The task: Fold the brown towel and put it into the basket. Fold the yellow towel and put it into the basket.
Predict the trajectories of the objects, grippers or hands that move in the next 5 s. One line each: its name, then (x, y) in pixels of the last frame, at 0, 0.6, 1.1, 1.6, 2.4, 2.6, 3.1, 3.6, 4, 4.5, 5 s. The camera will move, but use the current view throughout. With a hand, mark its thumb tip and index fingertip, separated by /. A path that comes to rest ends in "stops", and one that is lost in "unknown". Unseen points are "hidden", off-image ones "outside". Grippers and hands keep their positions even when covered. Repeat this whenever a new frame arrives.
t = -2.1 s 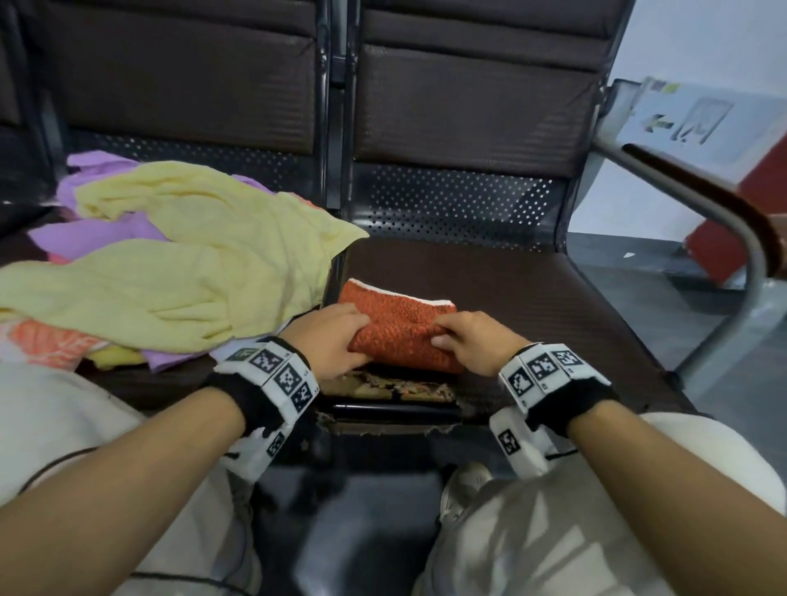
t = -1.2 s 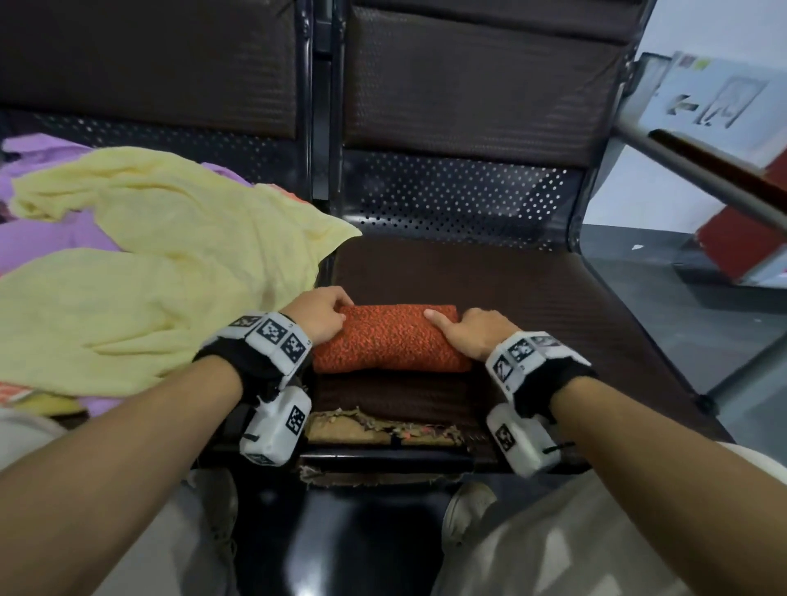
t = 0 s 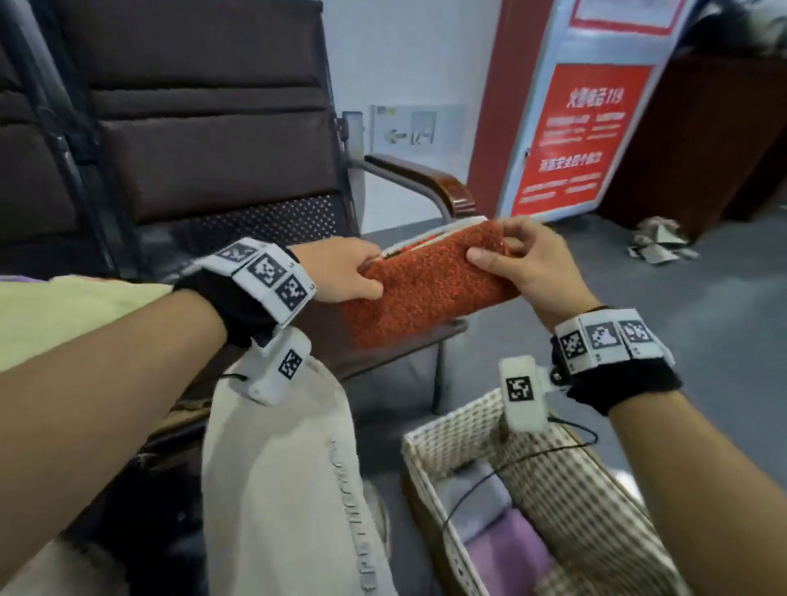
orange-brown towel: (428, 283) (534, 500) outside outside hidden hidden hidden hidden hidden hidden hidden
yellow towel: outside outside outside outside outside outside outside outside (147, 306) (160, 289) (183, 268)
left hand: (383, 290)/(371, 284) (491, 507)/(486, 494) (520, 592)/(512, 590) (468, 423)/(475, 430) outside outside outside outside (63, 275)/(62, 288) (115, 265)/(104, 279) (93, 261)/(97, 278)
right hand: (465, 256)/(484, 235) (562, 491)/(564, 466) (592, 579)/(599, 574) (533, 444)/(527, 447) (66, 321)/(77, 323) outside/(37, 369) (24, 383)/(46, 363) (32, 280)/(32, 282) (173, 222)/(163, 230) (144, 201)/(139, 221) (207, 167)/(200, 181)

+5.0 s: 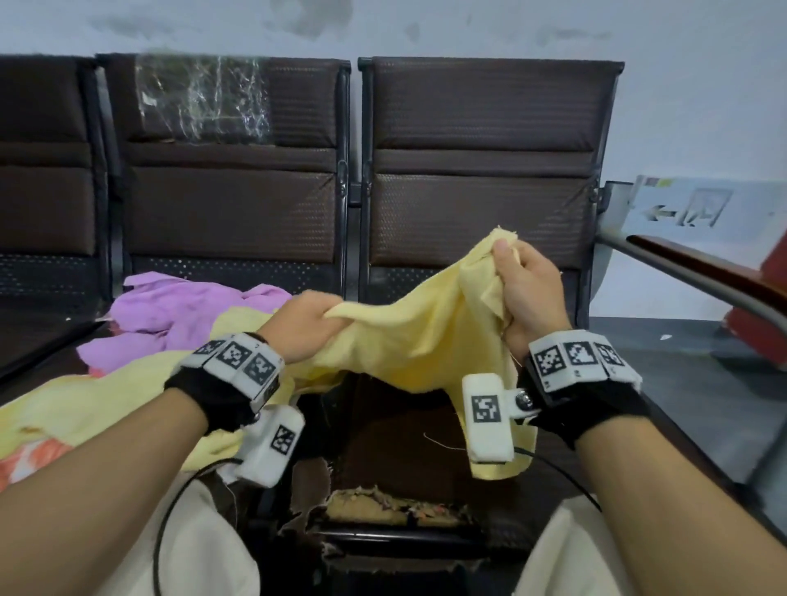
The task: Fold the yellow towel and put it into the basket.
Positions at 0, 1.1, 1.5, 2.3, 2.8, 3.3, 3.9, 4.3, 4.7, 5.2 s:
yellow towel: (418, 334) (406, 360) (400, 365) (395, 369) (393, 377) (391, 378) (375, 366) (356, 391) (352, 392) (374, 341)
left hand: (351, 312)/(347, 327) (385, 361)/(382, 367) (382, 316)/(374, 333) (347, 297)/(359, 297) (366, 312)/(372, 314) (381, 315)/(391, 319) (288, 272)/(304, 281) (247, 293)/(262, 301) (231, 291)/(247, 294) (218, 242)/(234, 236)
right hand: (494, 240)/(481, 255) (435, 272)/(425, 290) (458, 298)/(451, 280) (426, 334)/(409, 315) (382, 323)/(379, 327) (384, 311)/(385, 326) (421, 365)/(445, 365) (469, 391)/(467, 370) (449, 387)/(453, 382) (517, 254)/(513, 256)

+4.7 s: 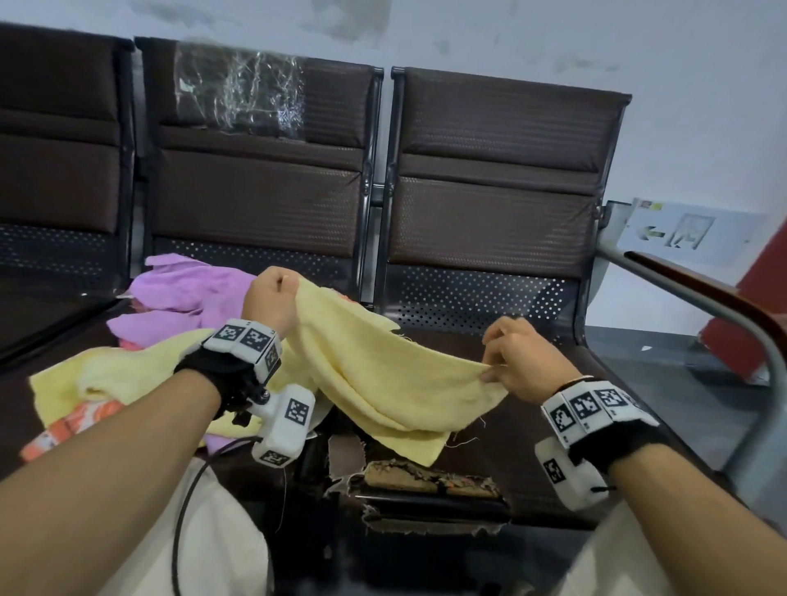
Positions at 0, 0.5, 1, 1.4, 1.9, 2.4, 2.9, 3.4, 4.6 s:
yellow towel: (384, 375) (413, 328) (442, 356) (435, 407) (427, 416) (430, 425) (426, 422) (430, 414) (435, 414)
left hand: (286, 275)/(298, 279) (288, 229)/(303, 225) (309, 205)/(321, 206) (387, 274)/(389, 279) (402, 303)/(403, 301) (419, 316)/(427, 319) (410, 307)/(423, 308) (392, 293)/(410, 298) (420, 319)/(406, 326)
right hand: (477, 374)/(481, 369) (550, 259)/(547, 260) (578, 213)/(570, 227) (502, 299)/(490, 293) (453, 315)/(446, 319) (419, 332)/(429, 328) (430, 324)/(434, 338) (459, 328)/(467, 328) (477, 346)/(479, 343)

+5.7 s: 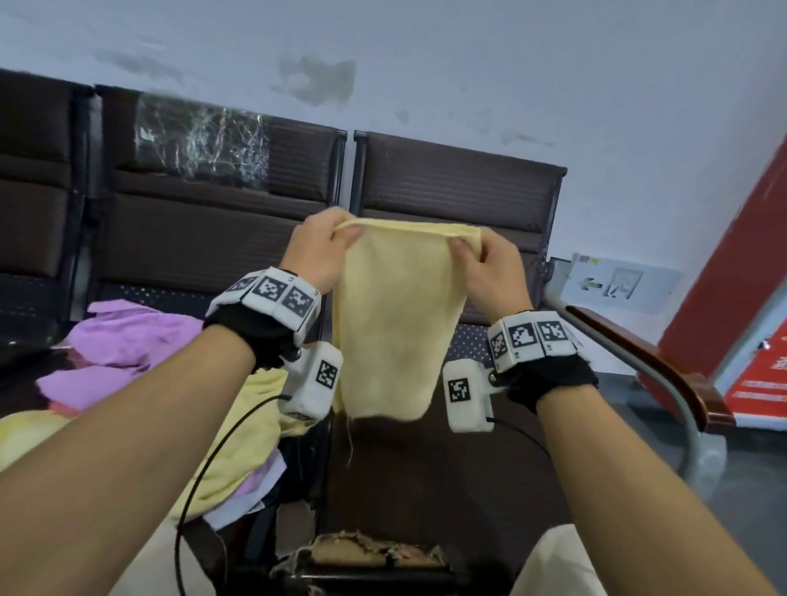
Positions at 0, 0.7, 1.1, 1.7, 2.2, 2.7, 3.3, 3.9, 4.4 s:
yellow towel: (396, 317) (408, 558) (389, 491) (389, 493) (402, 492) (392, 475) (391, 474) (401, 488) (757, 580)
left hand: (355, 223)/(359, 231) (366, 487)/(368, 489) (362, 416)/(362, 412) (360, 451)/(363, 428) (360, 506)/(370, 503) (357, 451)/(355, 451) (356, 450)/(343, 450) (410, 499)/(411, 401) (599, 460)/(581, 443)
right hand: (454, 239)/(452, 252) (459, 501)/(461, 521) (438, 487)/(444, 484) (428, 555)/(422, 504) (440, 512)/(439, 515) (425, 465)/(438, 470) (427, 460)/(445, 462) (408, 463)/(404, 412) (707, 450)/(700, 440)

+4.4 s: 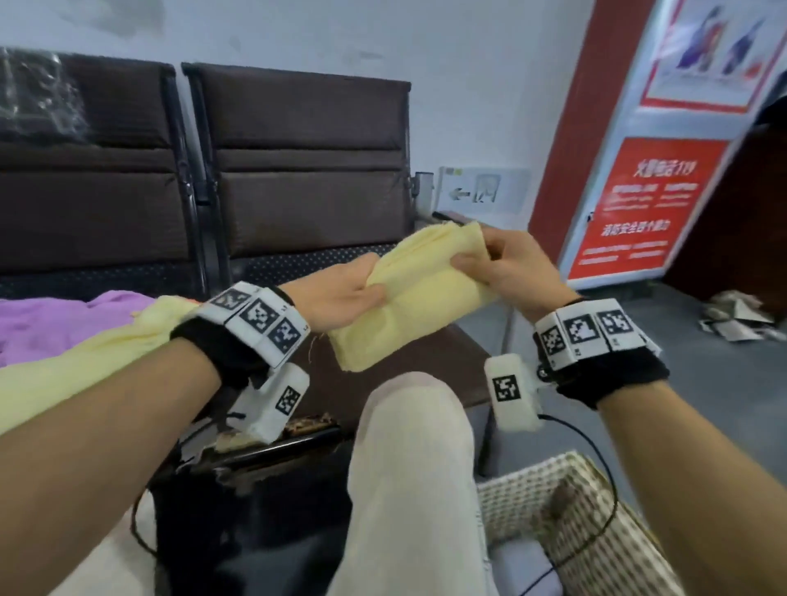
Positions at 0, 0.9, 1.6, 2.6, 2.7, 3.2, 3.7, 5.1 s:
yellow towel: (412, 295) (538, 545) (535, 557) hidden hidden hidden hidden hidden
yellow towel: (80, 366) (80, 366) (80, 366) (84, 385) (78, 377) (118, 329) (181, 288) (229, 342)
left hand: (389, 288)/(385, 286) (509, 540)/(494, 536) (453, 361)/(459, 365) (91, 345)/(95, 342) (108, 350)/(106, 347) (163, 323)/(156, 330) (190, 306)/(174, 297) (220, 353)/(217, 357)
right hand: (453, 260)/(449, 254) (564, 522)/(563, 520) (486, 383)/(478, 383) (148, 382)/(142, 367) (143, 368)/(158, 364) (184, 284)/(205, 299) (240, 257)/(237, 278) (269, 318)/(272, 324)

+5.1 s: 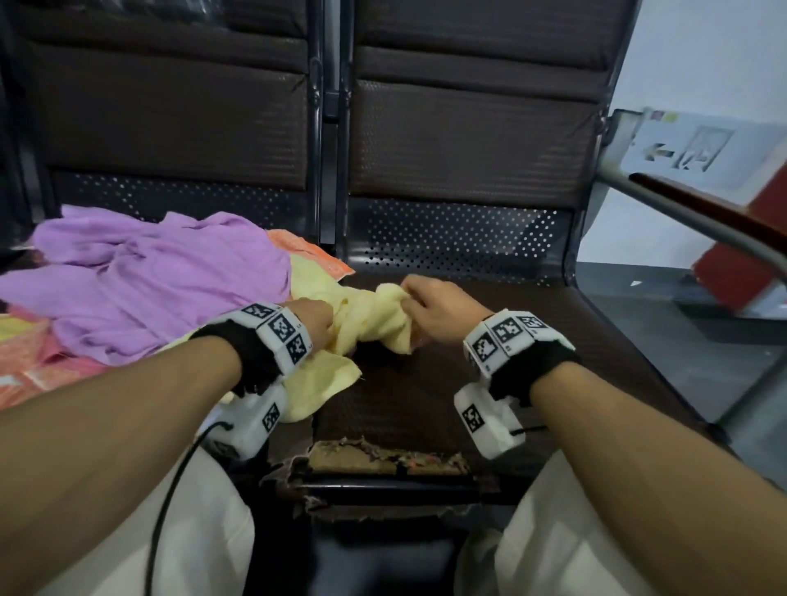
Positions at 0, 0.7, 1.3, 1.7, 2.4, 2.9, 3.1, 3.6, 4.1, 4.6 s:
yellow towel: (350, 326) (365, 303) (353, 354) (346, 349) (374, 340) (377, 319) (376, 317) (369, 327) (365, 341) (326, 352)
left hand: (330, 326)/(325, 327) (352, 208)/(353, 196) (312, 285)/(326, 266) (303, 256)/(314, 263) (350, 228)/(341, 215) (361, 214)/(367, 206) (367, 224)/(370, 221) (363, 213)/(379, 219) (359, 224)/(377, 227) (262, 230)/(295, 229)
right hand: (402, 295)/(402, 304) (421, 210)/(413, 222) (437, 375)/(452, 350) (416, 289)/(413, 295) (404, 227)/(399, 225) (383, 179)/(402, 205) (369, 209)/(385, 227) (364, 218)/(383, 237) (357, 244)/(375, 252) (381, 350)/(405, 341)

